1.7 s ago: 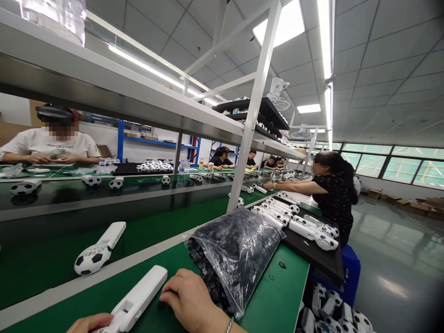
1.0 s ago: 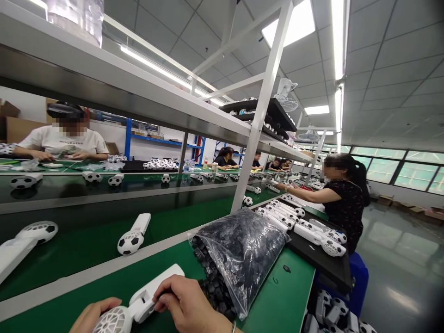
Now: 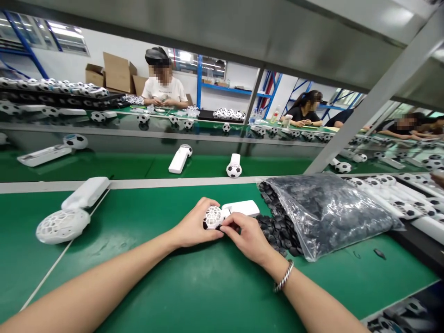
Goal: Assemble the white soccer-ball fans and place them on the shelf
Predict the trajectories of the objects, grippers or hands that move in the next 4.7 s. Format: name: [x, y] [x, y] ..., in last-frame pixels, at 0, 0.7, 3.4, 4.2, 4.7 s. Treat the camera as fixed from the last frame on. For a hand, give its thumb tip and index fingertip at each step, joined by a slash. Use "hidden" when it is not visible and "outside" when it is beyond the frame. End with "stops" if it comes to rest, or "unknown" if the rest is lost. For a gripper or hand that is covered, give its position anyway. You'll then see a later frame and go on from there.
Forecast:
white soccer-ball handheld fan: [229, 214] [231, 212] [298, 164] stops
white soccer-ball fan with open handle: [53, 151] [53, 151] [53, 151] [178, 150] [211, 224]
white handheld fan with round grille head: [74, 212] [74, 212] [47, 210] [62, 213] [77, 217]
left hand: [220, 232]/[221, 208] [218, 229]/[222, 211] [95, 212]/[65, 208] [172, 166]/[167, 164] [177, 235]/[194, 204]
right hand: [223, 227]/[222, 228] [224, 225]/[226, 225] [257, 211]/[255, 211] [258, 205]/[250, 204] [247, 206]/[242, 205]

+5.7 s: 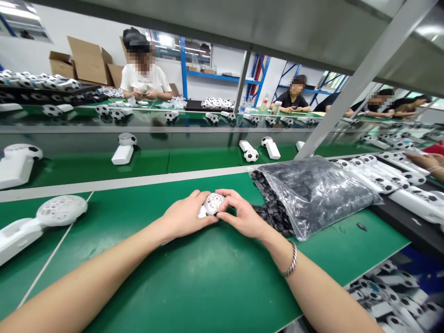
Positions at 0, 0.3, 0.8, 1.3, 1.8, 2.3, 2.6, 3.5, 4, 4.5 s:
white soccer-ball fan with open handle: [207, 207] [209, 206] [211, 207] [197, 208] [198, 195] [199, 198] [200, 198] [200, 198] [208, 196] [209, 196]
left hand: [215, 218]/[212, 197] [218, 215]/[214, 200] [219, 215]/[213, 202] [201, 213]/[209, 198] [193, 201]/[211, 188] [217, 221]/[215, 191] [216, 216]/[215, 192] [214, 221]/[214, 195] [213, 221]/[219, 197] [209, 222]/[220, 197]
right hand: [220, 215]/[221, 214] [219, 214]/[222, 201] [219, 214]/[221, 198] [233, 205]/[232, 203] [228, 203]/[226, 200] [218, 212]/[215, 214] [216, 212]/[216, 197] [236, 202]/[238, 200] [235, 206]/[235, 206] [228, 204]/[223, 202]

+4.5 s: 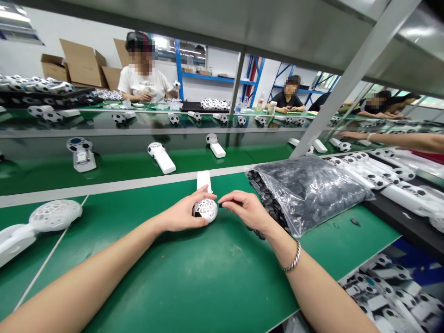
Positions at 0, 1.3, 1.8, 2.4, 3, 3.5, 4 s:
white soccer-ball fan with open handle: [205, 197] [206, 196] [206, 198] [214, 197] [217, 201] [219, 203] [213, 201]
left hand: [206, 222]/[216, 198] [213, 218]/[216, 201] [212, 219]/[215, 201] [213, 218]/[214, 201] [208, 217]/[212, 200] [210, 220]/[214, 204] [207, 205]/[204, 192]
right hand: [224, 205]/[219, 203] [212, 213]/[216, 200] [226, 205]/[232, 200] [244, 199]/[240, 199] [218, 211]/[213, 213] [211, 213]/[214, 211] [213, 206]/[217, 202]

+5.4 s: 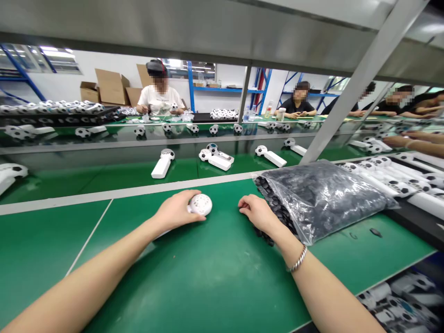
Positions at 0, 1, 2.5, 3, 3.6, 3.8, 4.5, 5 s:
white handheld fan with round grille head: [189, 211] [205, 208] [203, 208] [208, 200] stops
left hand: [202, 218]/[199, 193] [221, 220]/[220, 194] [207, 213]/[218, 198] [205, 204]/[226, 198] [211, 216]/[223, 198] [223, 227]/[223, 197] [225, 221]/[223, 199] [225, 223]/[224, 199]
right hand: [243, 210]/[240, 208] [233, 205]/[229, 203] [245, 203]/[245, 202] [241, 211]/[240, 207] [231, 212]/[225, 212] [228, 215]/[226, 216] [224, 215]/[225, 198] [224, 213]/[224, 203]

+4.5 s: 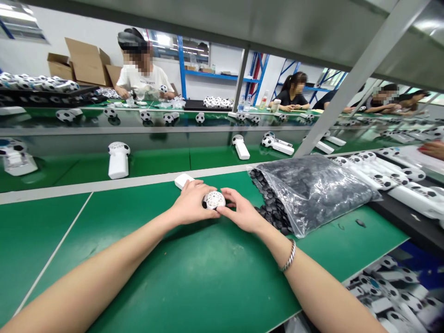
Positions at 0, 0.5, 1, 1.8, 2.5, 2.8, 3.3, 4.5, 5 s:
white handheld fan with round grille head: [203, 194] [203, 194] [210, 193] [213, 194] [212, 193] [212, 192] [212, 193] [216, 193] [222, 196]
left hand: [220, 216]/[217, 193] [220, 217]/[219, 192] [217, 216]/[223, 194] [222, 207]/[224, 199] [222, 215]/[220, 192] [217, 219]/[219, 195] [219, 218]/[220, 195] [218, 219]/[222, 196] [210, 214]/[219, 193]
right hand: [219, 210]/[220, 192] [220, 208]/[219, 196] [245, 208]/[244, 208] [227, 200]/[231, 200] [227, 201]/[221, 196] [225, 206]/[220, 205] [218, 211]/[220, 211] [242, 212]/[242, 210] [229, 202]/[228, 199]

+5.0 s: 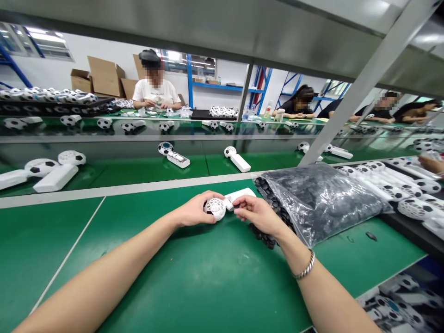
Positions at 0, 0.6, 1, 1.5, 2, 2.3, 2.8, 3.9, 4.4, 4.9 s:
white handheld fan with round grille head: [228, 203] [231, 204] [231, 203] [233, 204] [219, 194] [171, 163] [178, 164] [178, 168] stops
left hand: [215, 221]/[225, 200] [222, 222]/[225, 199] [225, 222]/[226, 199] [223, 218]/[226, 201] [213, 207]/[214, 190] [175, 171]/[169, 164] [182, 176]/[169, 160] unknown
right hand: [235, 210]/[233, 206] [232, 211]/[228, 208] [227, 214]/[224, 213] [225, 215]/[226, 214] [247, 203]/[252, 202] [262, 211]/[265, 212] [252, 206]/[246, 209] [245, 203]/[241, 202] [263, 193]/[265, 188] [255, 207]/[260, 191]

